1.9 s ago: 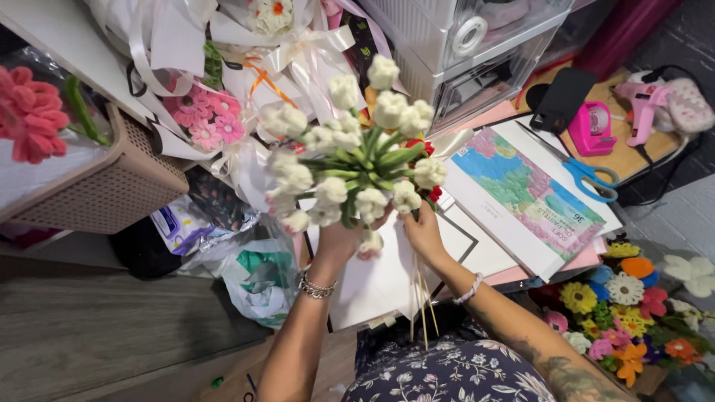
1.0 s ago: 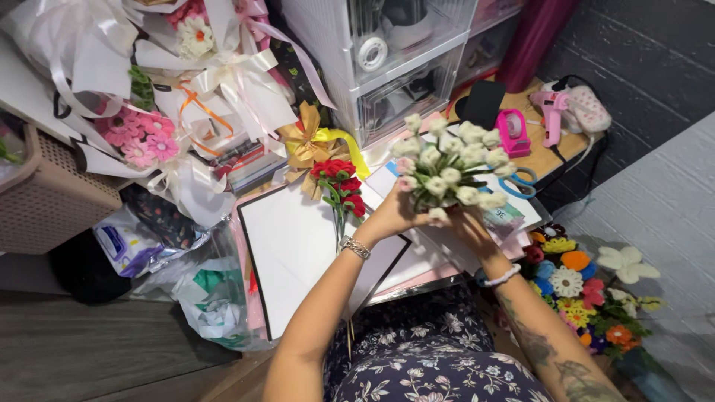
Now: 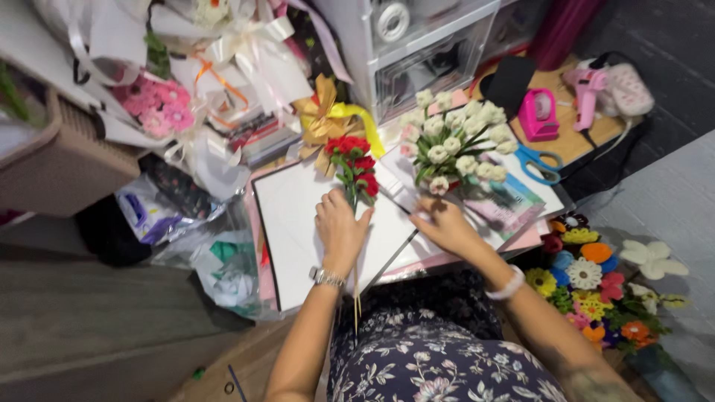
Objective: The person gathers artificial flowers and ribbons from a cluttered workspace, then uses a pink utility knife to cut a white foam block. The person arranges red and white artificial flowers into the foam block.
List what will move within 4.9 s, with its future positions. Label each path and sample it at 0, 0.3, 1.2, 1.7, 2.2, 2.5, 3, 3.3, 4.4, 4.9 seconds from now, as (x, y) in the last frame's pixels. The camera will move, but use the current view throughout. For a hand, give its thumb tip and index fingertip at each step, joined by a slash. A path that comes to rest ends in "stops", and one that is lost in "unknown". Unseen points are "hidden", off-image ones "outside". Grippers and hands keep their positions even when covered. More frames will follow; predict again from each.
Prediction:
bunch of red artificial roses: (353, 170) (344, 175) (319, 109) (409, 56) (398, 61) (393, 64) (385, 69) (388, 71) (389, 69) (361, 77)
shiny gold ribbon bow: (324, 117) (324, 117) (324, 117) (324, 117) (315, 113) (301, 128) (277, 175) (258, 203) stops
tan ribbon bow: (317, 153) (317, 153) (317, 153) (322, 159) (319, 146) (309, 163) (313, 135) (325, 127) (325, 119) (312, 117)
left hand: (368, 213)/(341, 199) (353, 212)/(343, 204) (350, 168)/(356, 158) (329, 166)/(300, 153) (325, 143)/(314, 139) (307, 179)/(294, 162) (305, 158)/(282, 133) (333, 157)/(290, 129) (325, 130)/(313, 123) (339, 150)/(307, 117)
right hand: (413, 222)/(420, 215) (374, 200)/(372, 182) (355, 207)/(349, 199) (373, 181)/(371, 192) (373, 183)/(372, 192) (372, 186)/(369, 195) (369, 191)/(366, 199) (373, 192)/(369, 200) (369, 193)/(366, 201) (361, 196)/(356, 203)

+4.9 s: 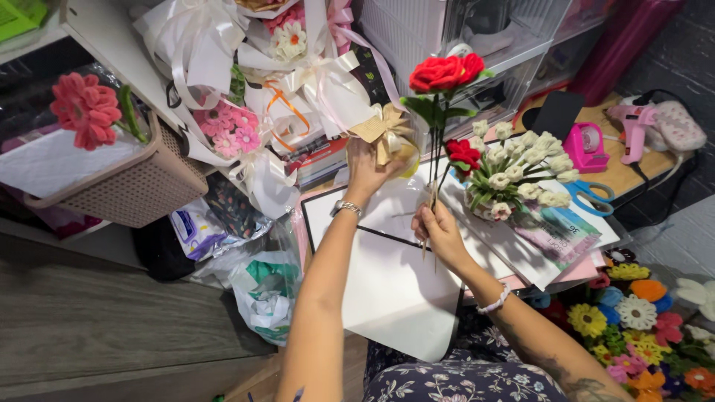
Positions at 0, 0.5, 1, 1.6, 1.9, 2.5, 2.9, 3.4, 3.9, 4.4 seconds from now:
bunch of red artificial roses: (445, 95) (428, 99) (449, 106) (464, 162) (461, 180) (400, 162) (397, 144) (393, 153) (419, 154) (423, 159)
tan ribbon bow: (383, 132) (432, 148) stops
small white foam piece: (421, 203) (421, 203) (421, 203) (421, 203) (421, 203) (421, 203) (413, 231) stops
left hand: (402, 164)/(376, 132) (408, 158)/(396, 133) (455, 151)/(457, 137) (435, 191)/(441, 190) (431, 205)/(438, 189) (382, 200)/(386, 195) (388, 177)/(391, 171) (368, 200)/(382, 189) (402, 183)/(406, 179) (410, 190)/(405, 177)
right hand: (426, 207)/(420, 215) (416, 212)/(410, 217) (449, 203)/(437, 190) (459, 192)/(457, 176) (440, 210)/(441, 194) (425, 226)/(418, 217) (425, 230)/(422, 212) (399, 178)/(393, 164) (428, 190)/(422, 179) (433, 193)/(436, 183)

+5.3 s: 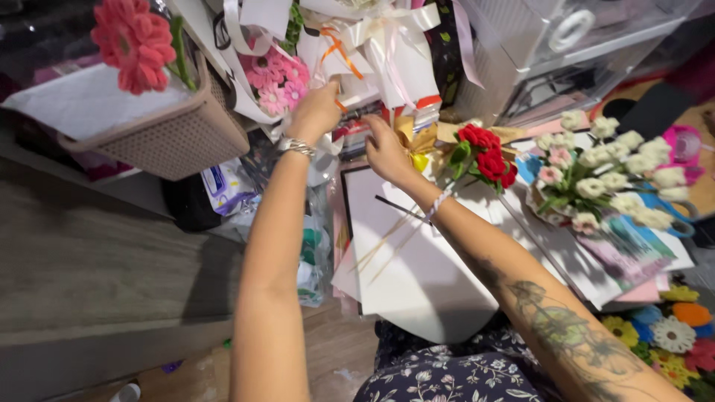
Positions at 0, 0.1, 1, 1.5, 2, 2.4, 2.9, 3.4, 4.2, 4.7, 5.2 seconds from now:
white foam tray: hidden hidden hidden hidden (338, 102) (348, 112) (370, 137) (395, 163) (497, 249) (713, 74) (645, 28)
white wrapped bouquet with orange ribbon: (338, 58) (338, 61) (323, 51) (327, 54) (325, 51) (333, 53) (334, 56) (346, 62) (335, 70) stops
left hand: (333, 111)/(340, 84) (321, 104)/(331, 85) (306, 87)/(315, 62) (306, 86)/(311, 50) (316, 86)/(321, 58) (320, 82)/(326, 55) (323, 85)/(329, 67) (339, 104)/(344, 91) outside unknown
right hand: (369, 141)/(363, 119) (365, 128)/(360, 101) (320, 103)/(336, 83) (351, 100)/(361, 79) (356, 109)/(357, 92) (366, 138)/(368, 125) (413, 196)/(419, 181) (434, 213)/(439, 195) (572, 266)/(559, 240) outside (700, 113)/(684, 91)

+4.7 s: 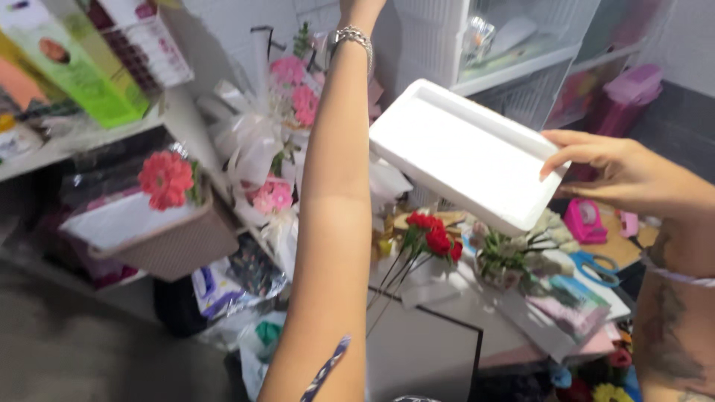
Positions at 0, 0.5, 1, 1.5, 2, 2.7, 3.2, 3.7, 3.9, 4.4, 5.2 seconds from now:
white tulip bouquet in small pot: (516, 248) (516, 248) (516, 248) (516, 248) (516, 248) (516, 248) (512, 223) (511, 215) (523, 210) stops
white foam tray: (469, 156) (463, 142) (454, 162) (414, 310) (413, 335) (409, 320) (421, 310) (421, 310) (421, 310) (421, 310) (522, 300)
pink utility knife: hidden hidden (320, 31) (376, 253) (377, 298) (504, 287) (577, 300) (582, 278) (587, 264) (568, 308) (594, 274)
white wrapping sheet with black border: (422, 346) (422, 346) (422, 346) (422, 346) (422, 346) (422, 346) (422, 346) (422, 346) (422, 346) (422, 346) (394, 346)
right hand: (561, 194)/(539, 182) (539, 178)/(525, 168) (536, 207)/(520, 191) (476, 346)/(468, 328) (477, 360)/(463, 342) (489, 297)/(477, 297) (554, 287)/(546, 281) (557, 267)/(551, 260) (565, 250)/(553, 249) (536, 301)/(523, 304) (590, 296)/(595, 288)

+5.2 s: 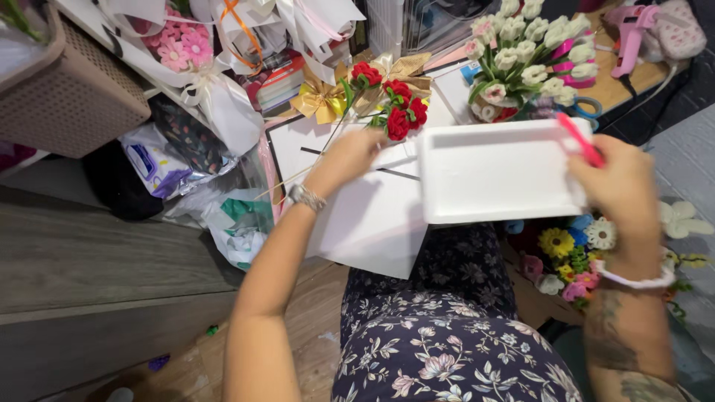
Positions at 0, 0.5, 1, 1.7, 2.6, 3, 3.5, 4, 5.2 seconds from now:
white foam tray: (503, 171) (475, 224) (452, 212) (424, 209) (415, 204) (415, 204) (417, 175) (415, 174) (404, 168)
pink utility knife: (581, 140) (527, 185) (504, 176) (482, 166) (480, 166) (485, 172) (471, 164) (472, 168) (450, 160)
white wrapping sheet with black border: (363, 218) (362, 212) (362, 194) (368, 196) stops
small white foam piece: (394, 156) (394, 156) (394, 156) (394, 156) (409, 137) (389, 145) hidden hidden hidden
left hand: (378, 151)/(384, 149) (405, 212)/(417, 185) (383, 187)/(394, 175) (404, 180)/(410, 171) (394, 145)/(396, 141) (412, 170)/(405, 161) (418, 145)/(417, 130) (415, 144)/(411, 137) (421, 150)/(418, 138)
right hand: (570, 163)/(576, 154) (528, 202)/(533, 194) (503, 192)/(510, 184) (488, 191)/(479, 192) (493, 184)/(491, 194) (494, 185)/(495, 190) (474, 183)/(478, 171) (470, 184)/(476, 167) (451, 186)/(456, 157)

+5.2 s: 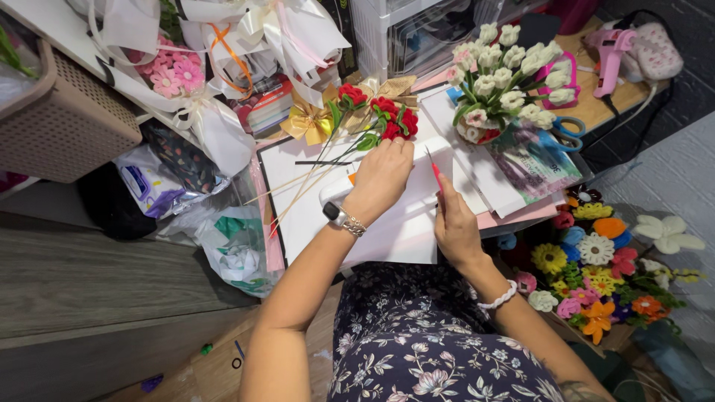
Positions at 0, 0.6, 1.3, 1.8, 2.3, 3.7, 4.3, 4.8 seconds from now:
white foam tray: (393, 184) (390, 185) (391, 188) (389, 185) (379, 187) (374, 182) stops
pink utility knife: (438, 176) (435, 173) (437, 173) (436, 173) (425, 172) (426, 171) stops
left hand: (410, 166)/(406, 155) (412, 175)/(403, 162) (416, 176)/(406, 166) (408, 172)/(404, 165) (396, 175)/(397, 169) (400, 170)/(395, 159) (393, 164)/(395, 154) (392, 169)/(396, 159)

